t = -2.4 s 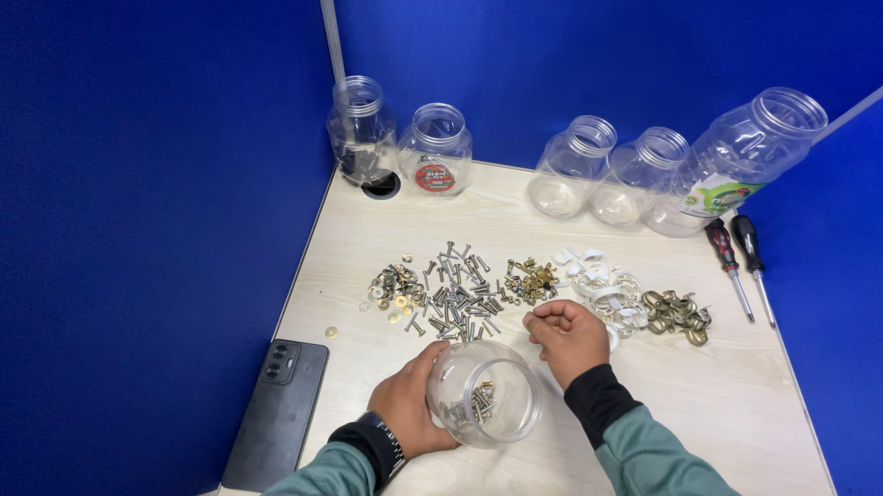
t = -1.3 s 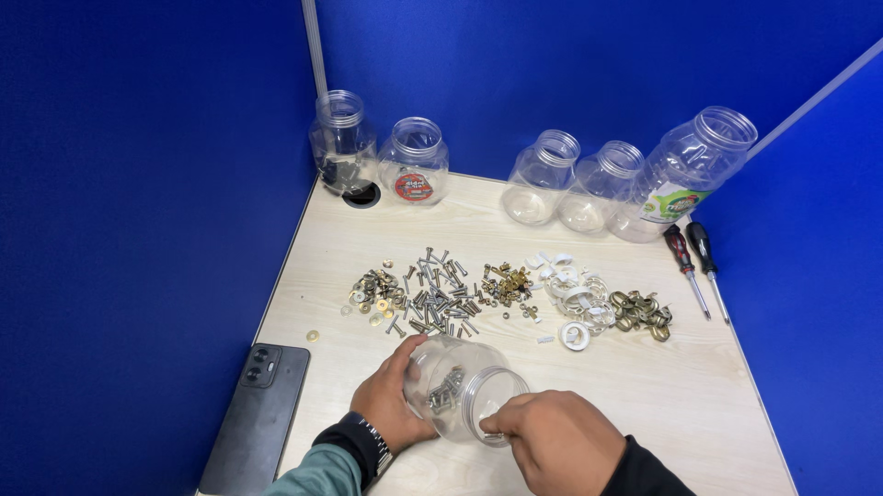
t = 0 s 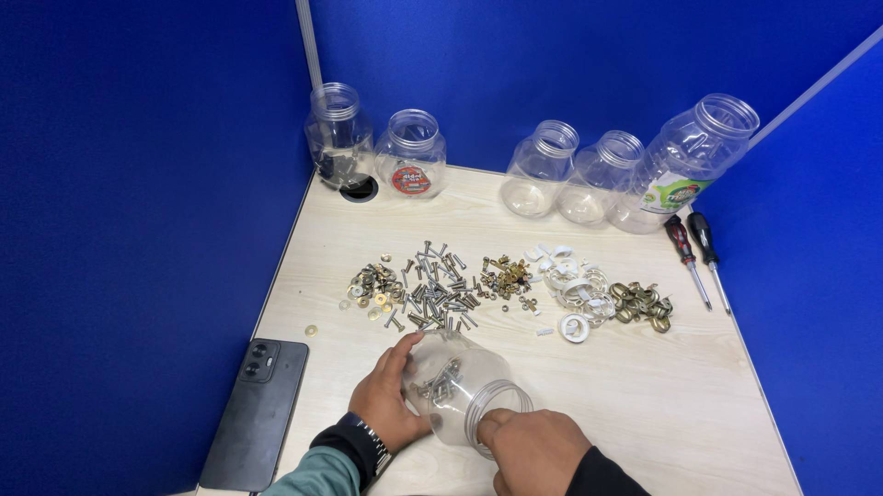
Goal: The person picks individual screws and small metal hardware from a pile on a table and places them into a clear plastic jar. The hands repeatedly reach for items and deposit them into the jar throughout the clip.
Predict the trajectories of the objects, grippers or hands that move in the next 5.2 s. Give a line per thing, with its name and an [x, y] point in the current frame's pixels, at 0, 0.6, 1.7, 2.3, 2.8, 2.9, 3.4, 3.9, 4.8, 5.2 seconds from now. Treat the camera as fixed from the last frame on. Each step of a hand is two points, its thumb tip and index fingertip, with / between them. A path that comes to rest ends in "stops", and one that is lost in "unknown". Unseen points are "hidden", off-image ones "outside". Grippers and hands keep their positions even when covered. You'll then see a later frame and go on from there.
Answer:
clear plastic jar with screws: [466, 391] [467, 392] [467, 392] [467, 392] [452, 389] [452, 385] stops
right hand: [515, 476]/[491, 440] [515, 479]/[492, 439] [512, 481]/[489, 442] [512, 482]/[488, 440] [504, 392]/[477, 363] [501, 360]/[485, 335] [489, 315]/[486, 305] [455, 321]/[456, 304] [452, 330]/[448, 303] [453, 326]/[452, 315]

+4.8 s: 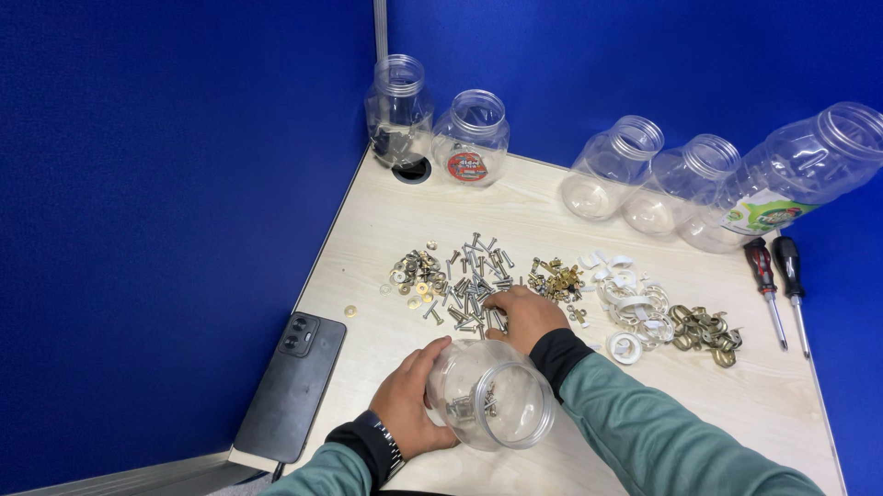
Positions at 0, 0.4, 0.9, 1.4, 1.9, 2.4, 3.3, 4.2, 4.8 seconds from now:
small silver screw: hidden [501, 324] [504, 323] [515, 330] [526, 336] [538, 343] [530, 409] [511, 449] hidden
right hand: [492, 336]/[490, 306] [492, 332]/[493, 320] [494, 332]/[497, 320] [499, 335]/[495, 328] [510, 346]/[509, 335] [533, 350]/[530, 328] [539, 416]/[534, 393] [507, 475]/[496, 437] [496, 489]/[492, 446]

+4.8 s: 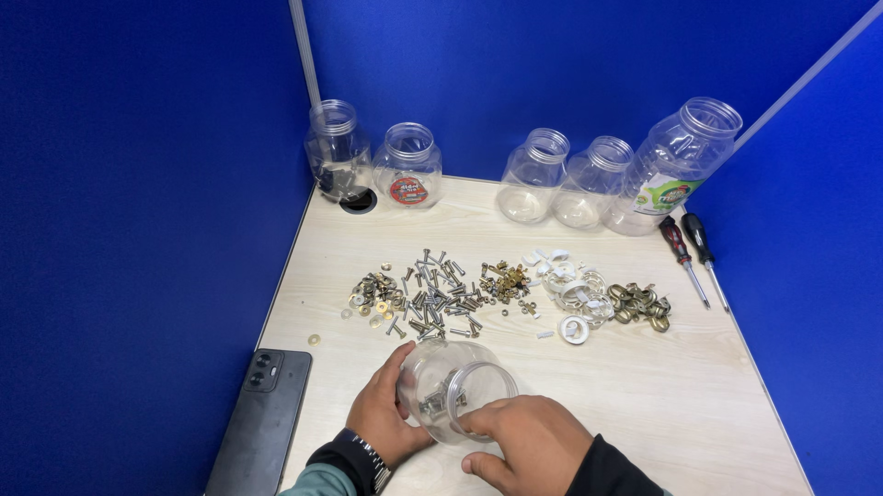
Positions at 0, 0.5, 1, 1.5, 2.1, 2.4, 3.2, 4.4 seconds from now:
right hand: [472, 469]/[465, 433] [471, 463]/[468, 429] [470, 463]/[458, 424] [471, 458]/[470, 435] [469, 460]/[465, 432] [469, 460]/[465, 432] [526, 339]/[527, 328] [482, 345]/[483, 334]

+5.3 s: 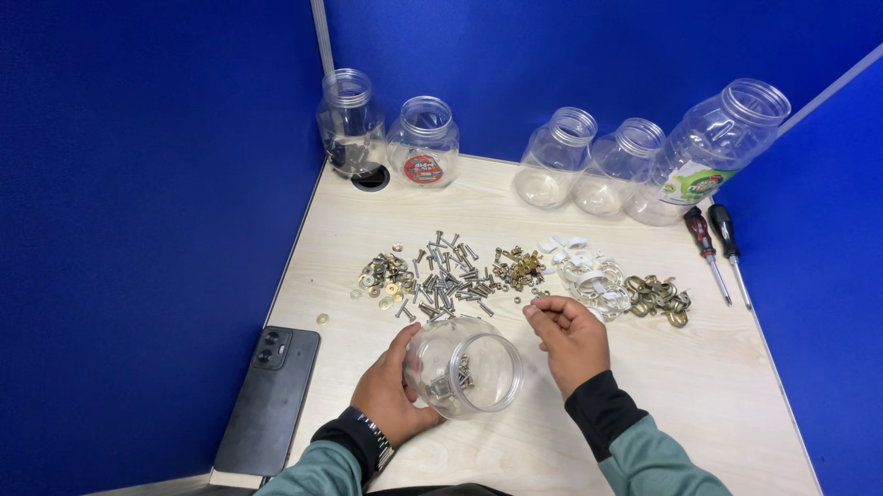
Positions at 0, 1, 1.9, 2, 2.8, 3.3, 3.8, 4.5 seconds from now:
small silver screw: [535, 307] [485, 395] hidden hidden hidden hidden hidden hidden
right hand: [531, 312]/[532, 310] [483, 406]/[489, 390] [478, 421]/[477, 424] [473, 423]/[472, 424] [487, 472]/[490, 435] [487, 478]/[485, 434] [483, 474]/[481, 433] [500, 379]/[500, 361]

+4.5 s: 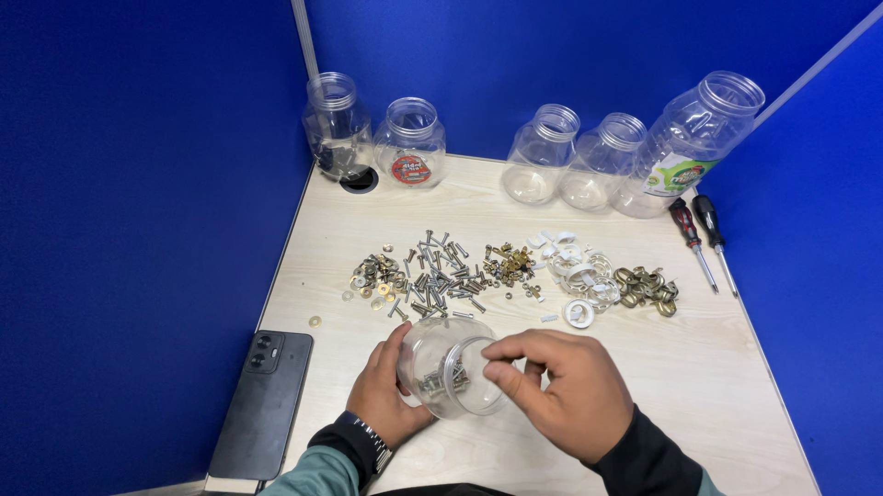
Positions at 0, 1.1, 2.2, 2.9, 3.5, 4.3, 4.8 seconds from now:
small silver screw: [464, 316] [466, 319] [525, 332] [472, 366] hidden hidden hidden
right hand: [489, 371]/[490, 354] [485, 321]/[472, 310] [535, 338]/[523, 329] [485, 374]/[480, 363] [482, 412]/[459, 404] [464, 437]/[464, 415] [475, 439]/[474, 415]

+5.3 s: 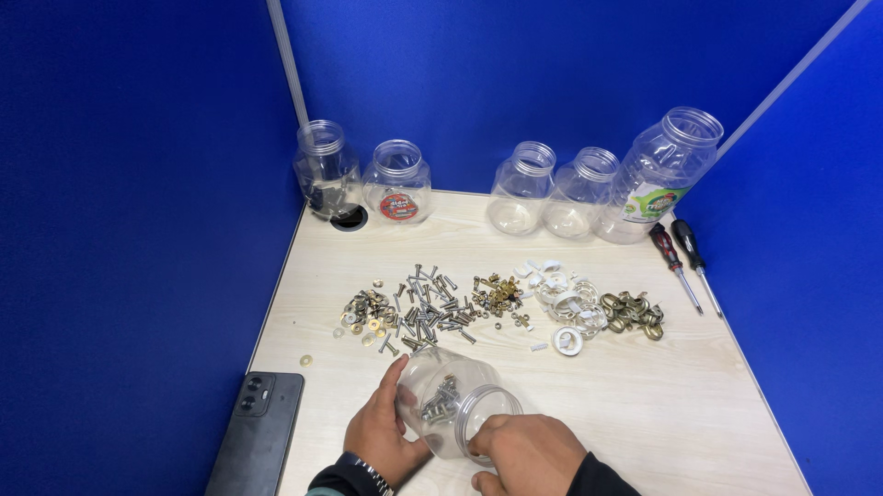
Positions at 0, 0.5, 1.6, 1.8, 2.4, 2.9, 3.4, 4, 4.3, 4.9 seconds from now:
right hand: [483, 484]/[478, 456] [491, 485]/[480, 457] outside/[478, 461] outside/[477, 461] outside/[475, 470] outside/[471, 463] [464, 445]/[450, 415] [472, 290]/[460, 284] [477, 296]/[461, 292] [469, 299]/[469, 292]

